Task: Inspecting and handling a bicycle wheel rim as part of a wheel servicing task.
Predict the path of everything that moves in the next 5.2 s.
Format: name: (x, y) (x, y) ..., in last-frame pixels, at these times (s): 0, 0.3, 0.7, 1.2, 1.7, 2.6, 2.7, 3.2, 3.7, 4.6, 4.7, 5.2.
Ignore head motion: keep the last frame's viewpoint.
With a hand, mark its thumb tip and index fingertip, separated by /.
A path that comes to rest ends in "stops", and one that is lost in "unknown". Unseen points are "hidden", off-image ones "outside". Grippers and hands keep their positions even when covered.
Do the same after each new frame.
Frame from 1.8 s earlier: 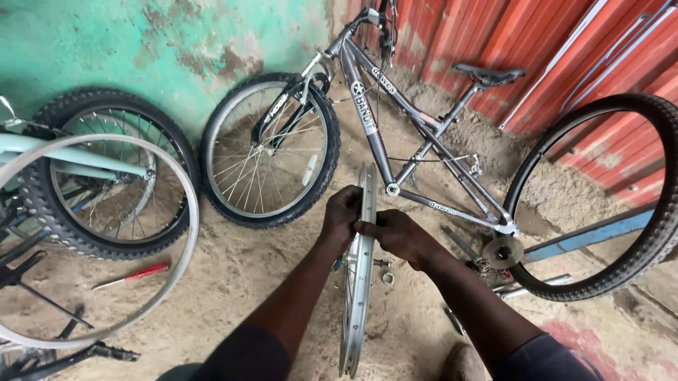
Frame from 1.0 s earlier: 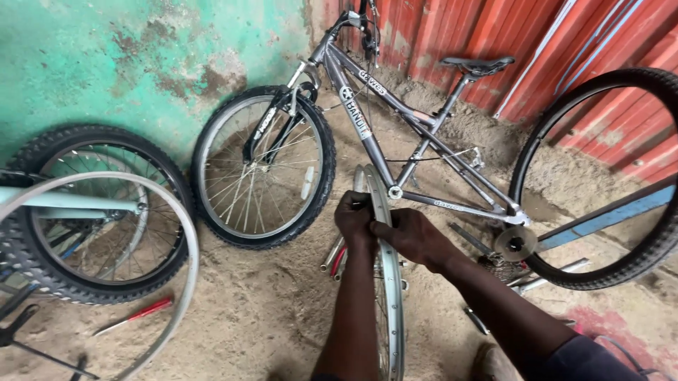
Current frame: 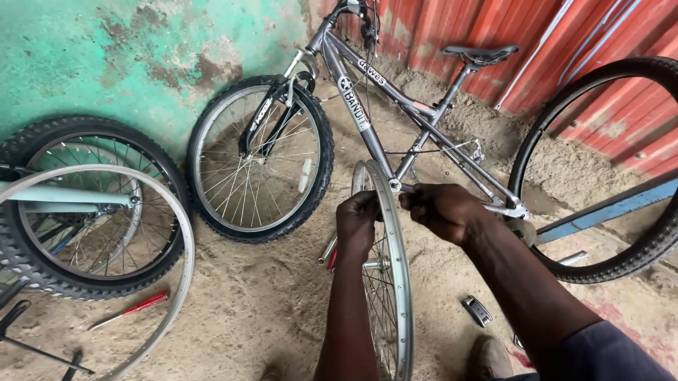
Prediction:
silver spoked bicycle wheel without tire: (383, 273) (387, 267) (388, 268) (385, 249) stops
left hand: (379, 199)/(384, 198) (380, 202)/(378, 198) (387, 204)/(384, 200) (380, 203)/(375, 200) (383, 201)/(372, 205) (387, 197)/(381, 197) (386, 195)/(377, 198) (391, 196)/(381, 196) (393, 194)/(384, 191) (388, 192)/(379, 197) (392, 192)/(381, 195) (387, 196)/(381, 196)
right hand: (419, 189)/(413, 188) (397, 190)/(393, 204) (388, 201)/(391, 207) (389, 196)/(387, 203) (384, 204)/(394, 210) (392, 193)/(393, 204) (392, 194)/(393, 205) (395, 193)/(395, 202) (395, 195)/(399, 193) (391, 194)/(395, 182) (392, 194)/(396, 182) (392, 188)/(395, 183)

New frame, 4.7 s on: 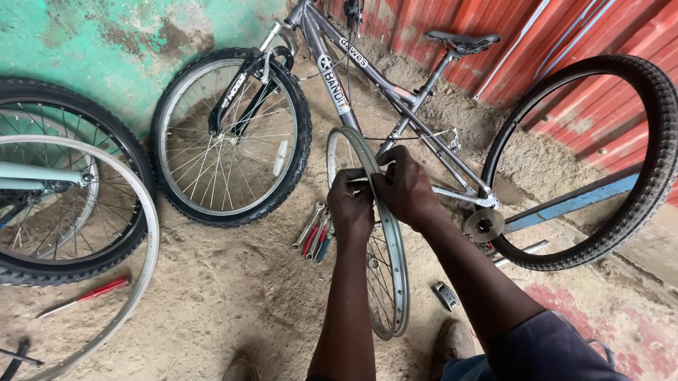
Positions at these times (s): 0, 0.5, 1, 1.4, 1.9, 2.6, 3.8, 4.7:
right hand: (375, 178)/(380, 166) (375, 172)/(378, 167) (374, 171)/(375, 171) (376, 176)/(379, 175) (375, 179)/(379, 175) (372, 178)/(377, 175) (409, 153)/(402, 157) (381, 176)/(387, 193)

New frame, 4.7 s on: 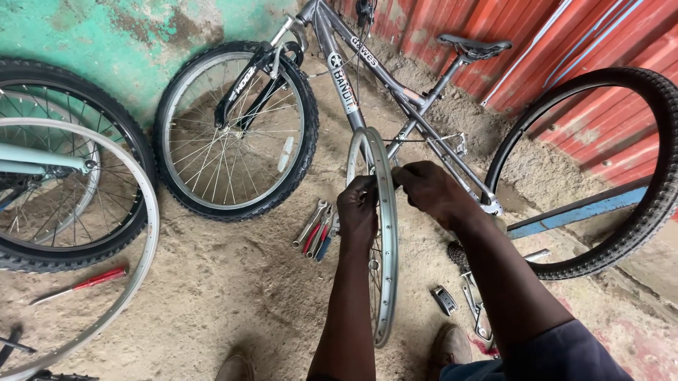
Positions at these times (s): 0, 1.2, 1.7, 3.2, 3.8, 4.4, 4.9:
left hand: (379, 184)/(384, 180) (380, 181)/(373, 179) (372, 178)/(372, 179) (372, 179)/(365, 183) (379, 182)/(373, 182) (378, 184)/(371, 180) (386, 189)/(379, 181)
right hand: (391, 176)/(396, 193) (378, 189)/(395, 201) (402, 173)/(400, 171) (375, 199)/(394, 196) stops

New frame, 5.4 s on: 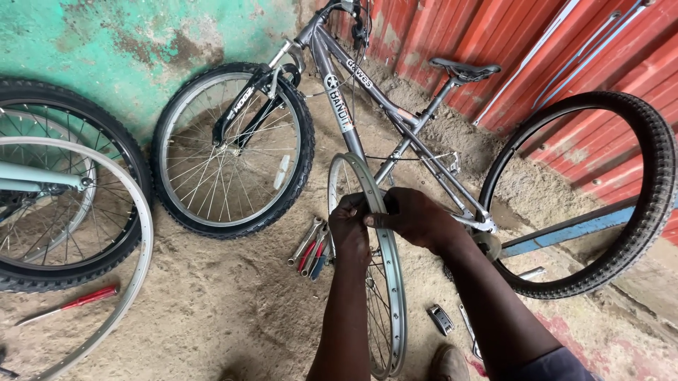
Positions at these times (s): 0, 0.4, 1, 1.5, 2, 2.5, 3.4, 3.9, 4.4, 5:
left hand: (373, 204)/(367, 199) (372, 205)/(367, 200) (373, 204)/(369, 199) (392, 207)/(386, 202) (376, 204)/(371, 196) (358, 203)/(358, 206) (373, 208)/(369, 206) (372, 211)/(365, 204) stops
right hand: (364, 217)/(386, 218) (364, 218)/(387, 218) (365, 221)/(388, 218) (390, 207)/(389, 198) (418, 174)/(409, 183) (363, 230)/(384, 231) (369, 213)/(385, 220) (367, 217)/(381, 222) (359, 215)/(382, 218) (362, 214)/(385, 219)

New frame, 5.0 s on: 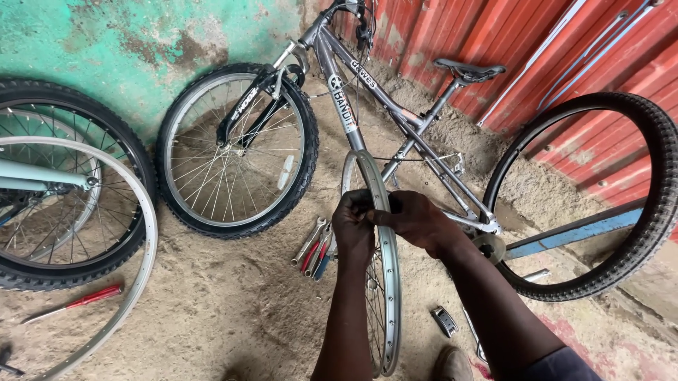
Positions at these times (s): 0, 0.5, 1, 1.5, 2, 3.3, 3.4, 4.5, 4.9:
right hand: (366, 215)/(389, 219) (365, 216)/(388, 221) (364, 218)/(386, 222) (365, 217)/(387, 222) (364, 219)/(386, 221) (384, 203)/(387, 195) (386, 203)/(388, 195) (390, 213)/(397, 207) (394, 210)/(391, 205)

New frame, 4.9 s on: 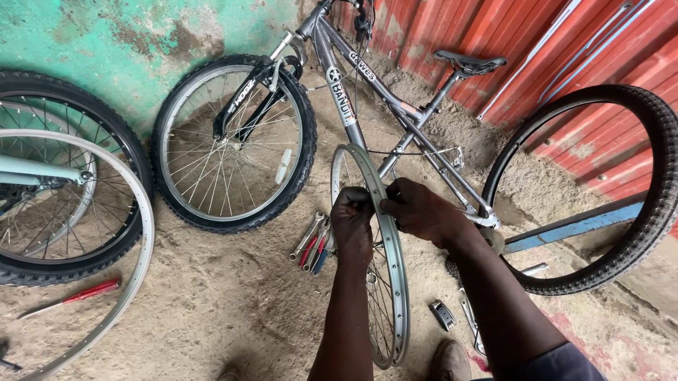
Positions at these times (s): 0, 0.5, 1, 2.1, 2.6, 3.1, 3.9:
right hand: (394, 204)/(391, 198) (390, 198)/(394, 192) (398, 196)/(392, 210) (359, 213)/(372, 222) (360, 217)/(376, 224) (368, 204)/(385, 218) (386, 182)/(384, 184)

